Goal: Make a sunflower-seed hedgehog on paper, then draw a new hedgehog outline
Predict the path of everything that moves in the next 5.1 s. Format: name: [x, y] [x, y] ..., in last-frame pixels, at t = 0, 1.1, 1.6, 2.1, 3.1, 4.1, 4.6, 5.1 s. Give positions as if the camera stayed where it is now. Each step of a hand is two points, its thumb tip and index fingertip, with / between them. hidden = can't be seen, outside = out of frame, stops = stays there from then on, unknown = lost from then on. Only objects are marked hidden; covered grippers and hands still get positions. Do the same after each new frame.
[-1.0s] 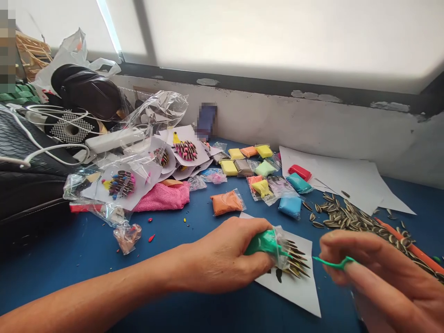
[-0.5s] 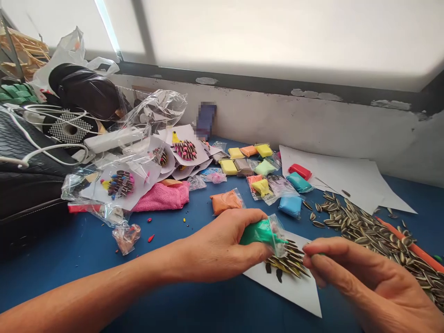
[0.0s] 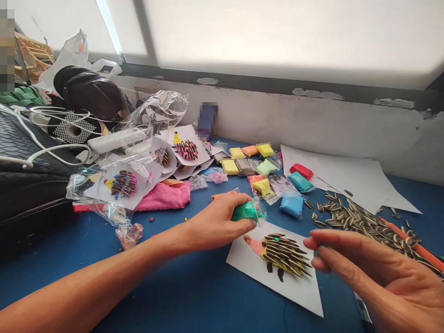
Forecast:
bag of green clay: [248, 213] [246, 215] [249, 218] [251, 222] [253, 224] [255, 227] stops
left hand: [253, 224]/[248, 225] [251, 225]/[242, 223] [254, 227]/[247, 226] [258, 231]/[247, 229] [259, 235]/[248, 235] [261, 240]/[258, 236] stops

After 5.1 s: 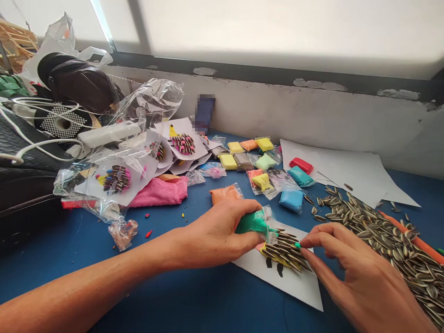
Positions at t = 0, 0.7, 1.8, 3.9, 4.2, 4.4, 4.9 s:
bag of green clay: [255, 223] [255, 223] [264, 240] [268, 269] [266, 258] [265, 254] [264, 241]
left hand: [262, 235]/[256, 235] [261, 234]/[257, 235] [273, 261]/[269, 253] [292, 294]/[275, 288] [284, 279]/[282, 278] [282, 277]/[279, 274] [287, 263]/[278, 255]
right hand: [306, 245]/[305, 249] [303, 250]/[301, 246] [296, 264]/[291, 248] unknown

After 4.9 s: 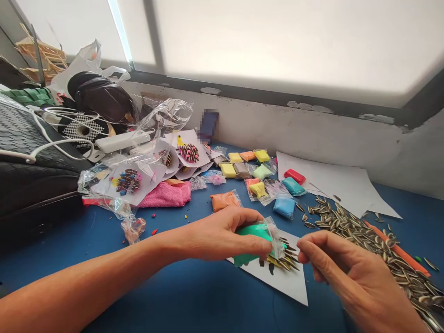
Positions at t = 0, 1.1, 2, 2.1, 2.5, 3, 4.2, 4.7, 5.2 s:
bag of green clay: [255, 237] [254, 235] [253, 232] [253, 232] [252, 232] [252, 233] [262, 252] [262, 255] [251, 227]
small piece of green clay: hidden [294, 247] [281, 246] hidden hidden hidden hidden hidden [273, 252]
left hand: [273, 253]/[267, 249] [274, 246]/[255, 245] [271, 242]/[255, 243] [272, 242]/[255, 242] [272, 242]/[247, 239] [274, 243]/[244, 236] [274, 270]/[280, 264] [272, 271]/[273, 268] [267, 241]/[260, 239]
right hand: [298, 243]/[298, 259] [289, 252]/[290, 252] [283, 251]/[281, 254] [281, 250]/[278, 255] [278, 249]/[274, 251] [280, 248]/[277, 253] [276, 262]/[270, 257] [291, 261]/[289, 267] [309, 250]/[304, 271]

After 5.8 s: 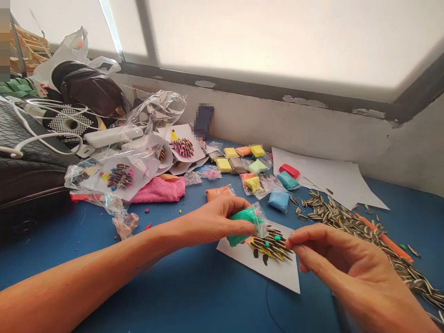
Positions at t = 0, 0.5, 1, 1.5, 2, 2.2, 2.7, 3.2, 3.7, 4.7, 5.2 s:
bag of green clay: [245, 221] [244, 220] [241, 213] [242, 212] [243, 217] stops
small piece of green clay: hidden hidden hidden [293, 236] [294, 227] [295, 224] hidden hidden hidden [278, 243] [277, 243]
left hand: [258, 233]/[253, 233] [256, 232]/[252, 233] [254, 223]/[242, 224] [255, 221]/[242, 223] [256, 226]/[253, 228] [257, 226]/[255, 227] [258, 229]/[256, 230] [257, 227]/[253, 229] stops
right hand: [292, 232]/[284, 231] [290, 235]/[285, 236] [296, 237]/[295, 251] [289, 234]/[280, 238] [291, 233]/[286, 233] [291, 233]/[285, 234] [289, 236]/[284, 232] [289, 238]/[286, 241] [285, 242]/[289, 251] [279, 243]/[280, 246] [280, 246]/[276, 251]

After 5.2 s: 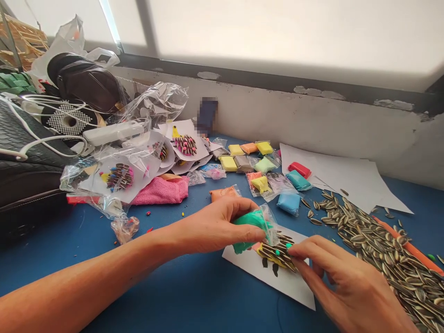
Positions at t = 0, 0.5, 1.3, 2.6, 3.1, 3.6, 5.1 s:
bag of green clay: [253, 225] [253, 226] [253, 227] [247, 207] [247, 186] [239, 185] [239, 185]
left hand: [266, 238]/[263, 237] [268, 238]/[266, 236] [267, 241]/[266, 238] [249, 209]/[252, 211] [246, 191]/[250, 178] [245, 214]/[256, 210] [242, 213]/[244, 218]
right hand: [293, 258]/[288, 262] [291, 259]/[286, 257] [305, 253]/[298, 248] [307, 247]/[308, 262] [307, 255]/[301, 249] [301, 259]/[297, 259] [306, 241]/[308, 254]

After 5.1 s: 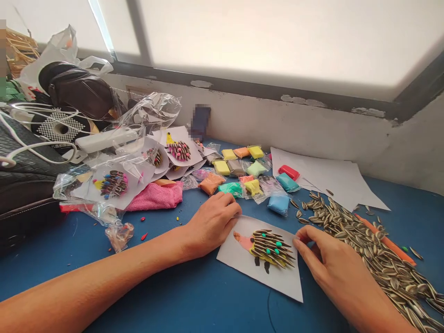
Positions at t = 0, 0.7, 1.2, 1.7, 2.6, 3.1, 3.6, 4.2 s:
paper with sunflower-seed hedgehog: [264, 252] [263, 254] [281, 229] [257, 184] hidden hidden hidden [152, 147]
left hand: [235, 215]/[237, 219] [230, 212]/[234, 218] [231, 189]/[238, 198] [239, 225]/[249, 226] [241, 226]/[246, 226] [242, 226]/[244, 226] [240, 226]/[247, 225] [243, 224]/[249, 223]
right hand: [293, 239]/[296, 251] [282, 241]/[288, 253] [306, 226]/[290, 226] [274, 183]/[272, 187] unknown

